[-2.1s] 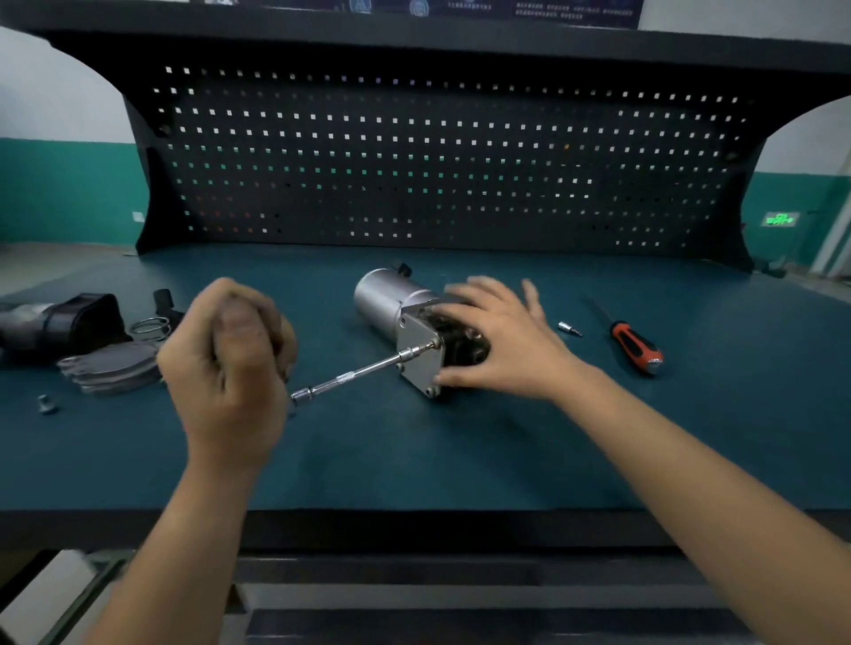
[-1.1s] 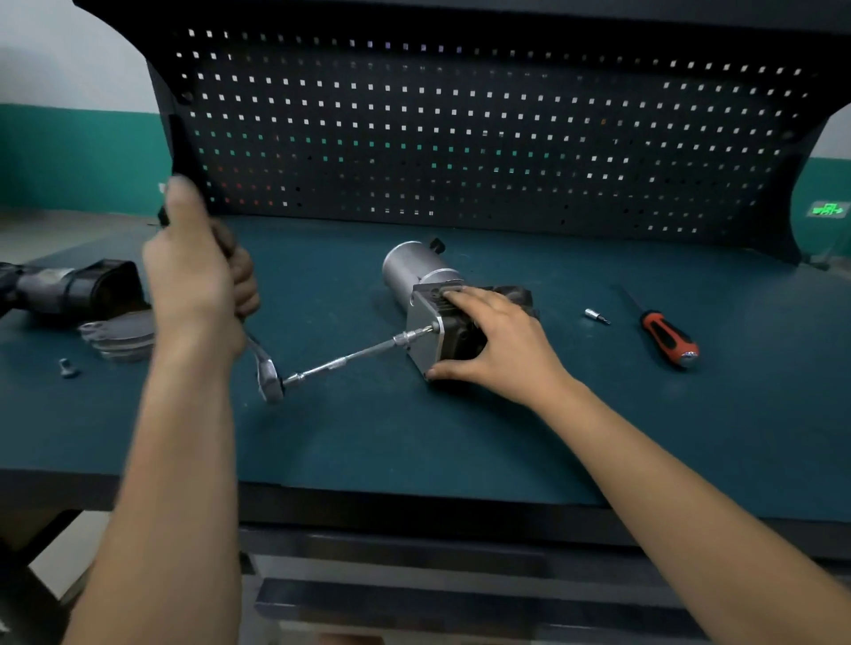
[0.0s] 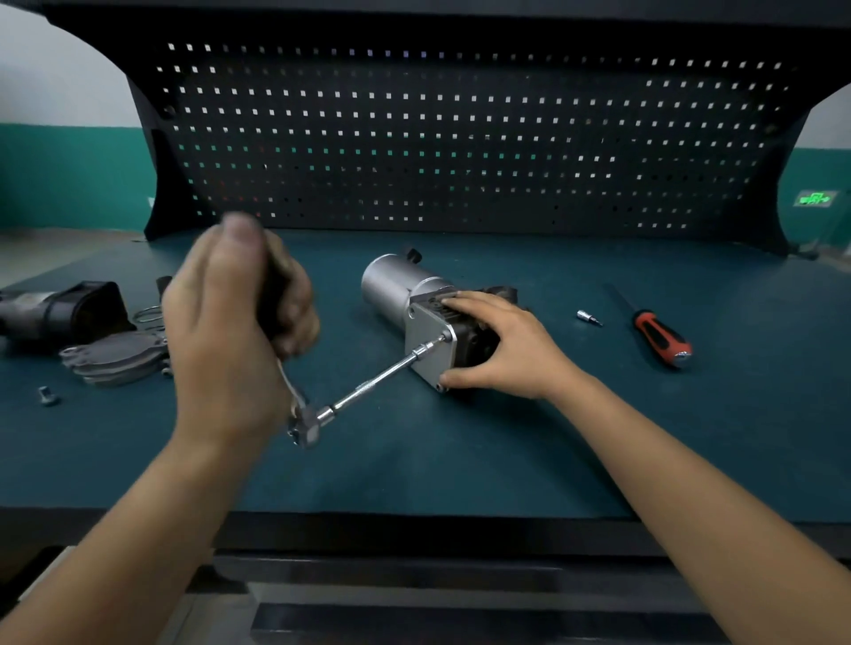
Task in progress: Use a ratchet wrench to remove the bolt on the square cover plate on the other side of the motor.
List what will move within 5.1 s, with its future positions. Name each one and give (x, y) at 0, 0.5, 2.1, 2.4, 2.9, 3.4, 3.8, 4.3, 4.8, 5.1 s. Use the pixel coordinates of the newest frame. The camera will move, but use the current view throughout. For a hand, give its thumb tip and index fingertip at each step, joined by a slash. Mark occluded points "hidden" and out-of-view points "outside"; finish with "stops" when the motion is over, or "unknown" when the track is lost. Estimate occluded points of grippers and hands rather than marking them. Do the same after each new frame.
ratchet wrench with black handle and extension bar: (298, 410) (381, 408) (469, 421) (452, 428) (440, 423) (544, 345) (605, 437) (413, 406) (447, 398) (536, 382)
left hand: (252, 215)/(278, 270) (259, 251)/(298, 294) (486, 314)/(505, 312) (415, 310)/(446, 330) (391, 248)/(419, 317) (577, 362)/(572, 371) (624, 451)/(595, 431) (315, 253)/(379, 306) (422, 244)/(435, 313) (580, 399)/(553, 409)
right hand: (436, 379)/(437, 296) (501, 324)/(492, 352) (490, 330)/(481, 335) (489, 339)/(469, 338) (493, 336)/(468, 334) (495, 340)/(485, 340) (492, 327)/(479, 334) (482, 334)/(466, 332) (480, 331)/(463, 331) (485, 335)/(471, 338)

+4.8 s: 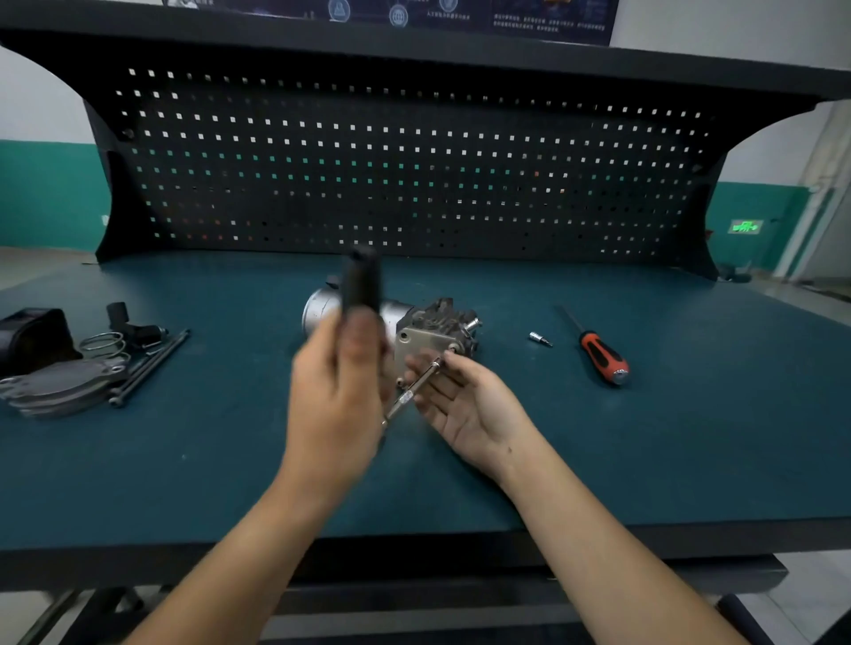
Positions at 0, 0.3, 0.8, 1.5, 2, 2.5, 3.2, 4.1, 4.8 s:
ratchet wrench with black handle and extension bar: (387, 420) (471, 403) (380, 451) (365, 449) (385, 461) (535, 520) (537, 546) (360, 383) (353, 400)
left hand: (360, 282)/(379, 341) (506, 417)/(487, 427) (309, 334)/(345, 357) (242, 340)/(310, 368) (277, 331)/(341, 372) (540, 540)/(495, 487) (524, 545)/(483, 496) (368, 377)/(386, 406) (368, 389)/(394, 418)
right hand: (434, 354)/(417, 354) (439, 358)/(424, 361) (436, 359)/(415, 353) (433, 362)/(416, 359) (428, 355)/(413, 364) (431, 360)/(418, 369) (430, 363)/(417, 374) (411, 364)/(393, 373) (406, 359)/(392, 369)

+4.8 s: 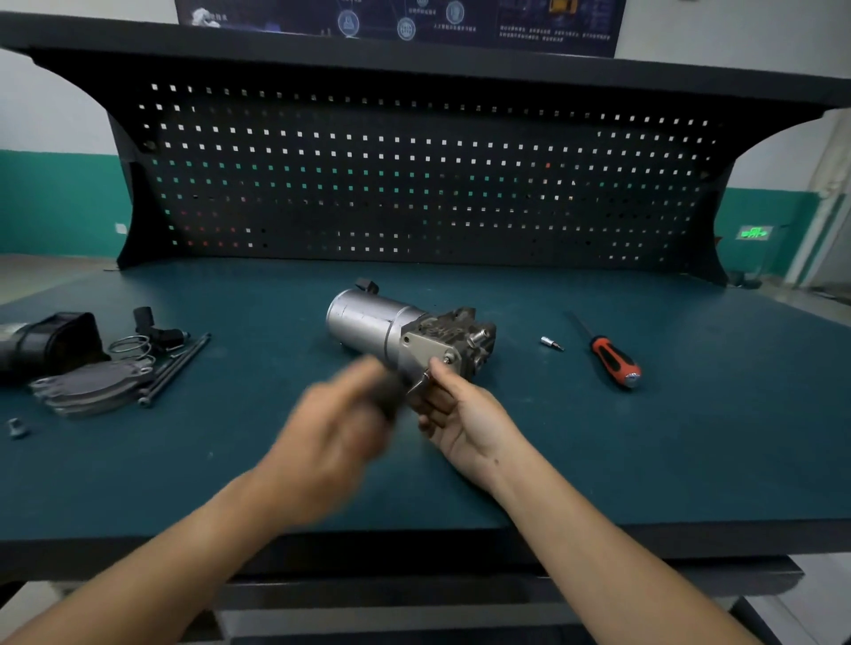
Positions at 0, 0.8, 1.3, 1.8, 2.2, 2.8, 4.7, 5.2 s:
ratchet wrench with black handle and extension bar: (386, 396) (328, 431) (449, 525) (406, 399) (329, 418) (333, 423) (429, 442) (336, 399)
left hand: (401, 385)/(423, 414) (279, 274)/(336, 342) (452, 505)/(442, 480) (410, 381)/(417, 412) (237, 276)/(304, 323) (282, 267)/(334, 330) (430, 398)/(426, 423) (348, 356)/(364, 415)
right hand: (423, 361)/(411, 371) (421, 364)/(399, 368) (418, 363)/(405, 377) (421, 363)/(410, 374) (428, 364)/(404, 362) (430, 362)/(407, 364) (435, 360)/(419, 369) (445, 351)/(434, 358)

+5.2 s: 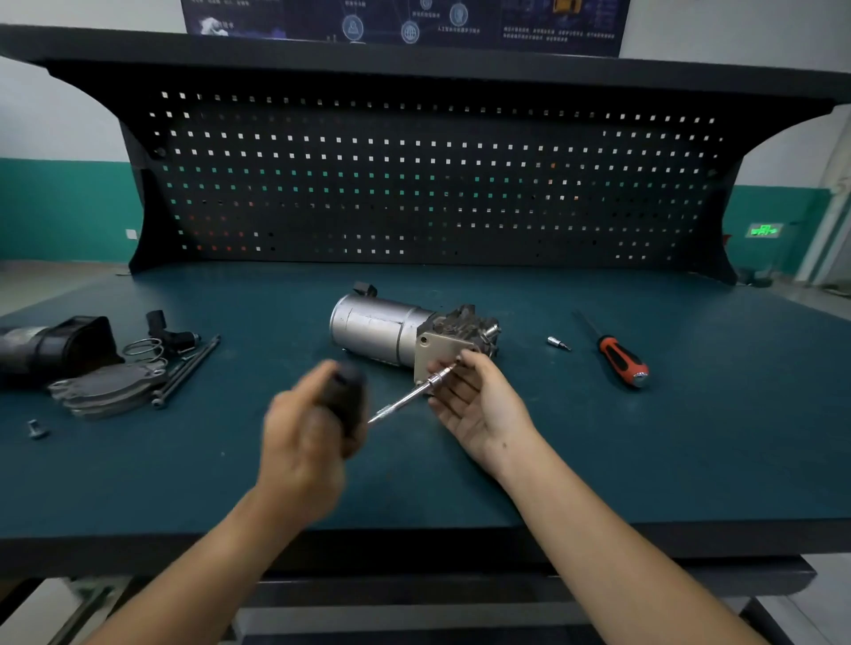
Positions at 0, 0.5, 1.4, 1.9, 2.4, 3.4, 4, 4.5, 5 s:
ratchet wrench with black handle and extension bar: (346, 399) hidden hidden hidden hidden (227, 390) stops
silver motor with square cover plate: (412, 336) (412, 336) (412, 336) (412, 336) (410, 338) (406, 343) (414, 350) stops
short silver bolt: (459, 359) hidden hidden (34, 442) stops

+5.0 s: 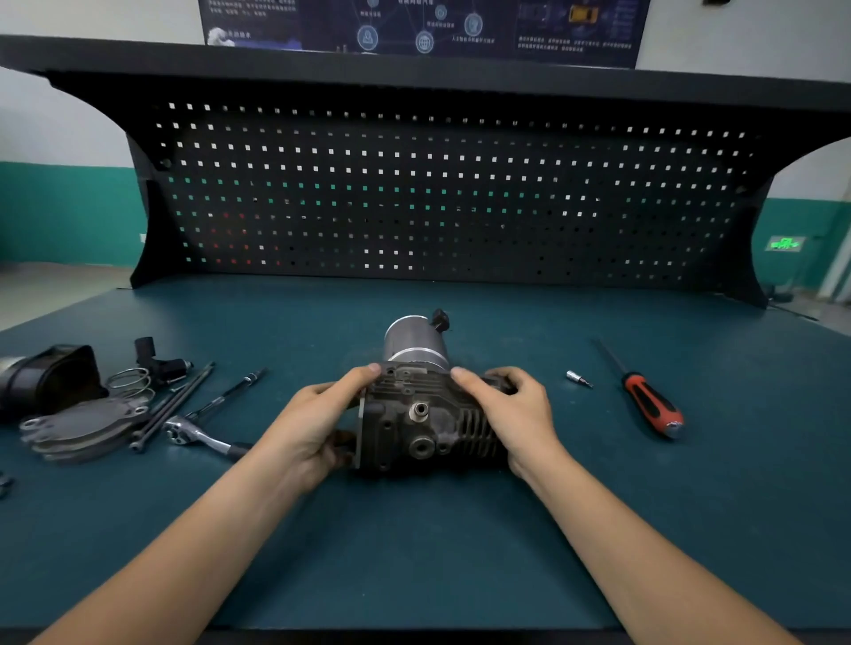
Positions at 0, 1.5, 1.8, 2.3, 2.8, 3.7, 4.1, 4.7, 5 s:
ratchet wrench with black handle and extension bar: (207, 440) (207, 440) (207, 440) (207, 440) (207, 440) (207, 440) (207, 440) (221, 374) (145, 424)
silver motor with square cover plate: (423, 399) (408, 391) (410, 363) (418, 360) (429, 357) (452, 377) (447, 376) (448, 379) (437, 384)
left hand: (383, 364)/(390, 384) (401, 376)/(402, 411) (385, 342)/(374, 369) (427, 297)/(400, 322) (451, 329)/(437, 313) (354, 443)/(415, 363) (395, 370)/(416, 305) (243, 368)/(251, 376) outside/(72, 342)
right hand: (449, 367)/(475, 378) (388, 450)/(412, 377) (427, 396)/(442, 336) (550, 320)/(557, 294) (530, 331)/(543, 316) (516, 335)/(514, 349) (524, 334)/(525, 331) (532, 338)/(558, 333) (481, 351)/(468, 360)

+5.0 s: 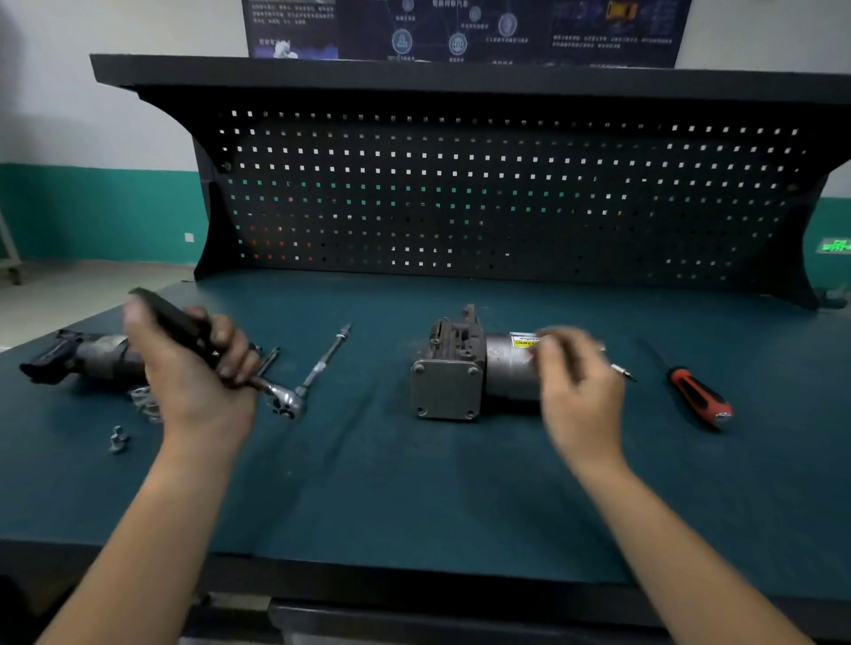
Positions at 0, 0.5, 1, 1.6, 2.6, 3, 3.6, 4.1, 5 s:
ratchet wrench with black handle and extension bar: (262, 386) (323, 509) (340, 493) (327, 481) (430, 470) (413, 452) (415, 449) (322, 342) (386, 451)
left hand: (145, 292)/(204, 316) (175, 418)/(258, 449) (201, 421)/(285, 456) (205, 393)/(265, 393) (472, 453)/(469, 490) (458, 423)/(430, 451) (440, 404)/(416, 439) (300, 274)/(306, 327) (260, 342)/(314, 385)
right hand: (541, 336)/(527, 345) (410, 385)/(397, 390) (408, 380)/(397, 381) (406, 382)/(388, 389) (438, 401)/(428, 338) (437, 381)/(435, 333) (489, 395)/(504, 300) (495, 396)/(524, 349) (501, 404)/(522, 350)

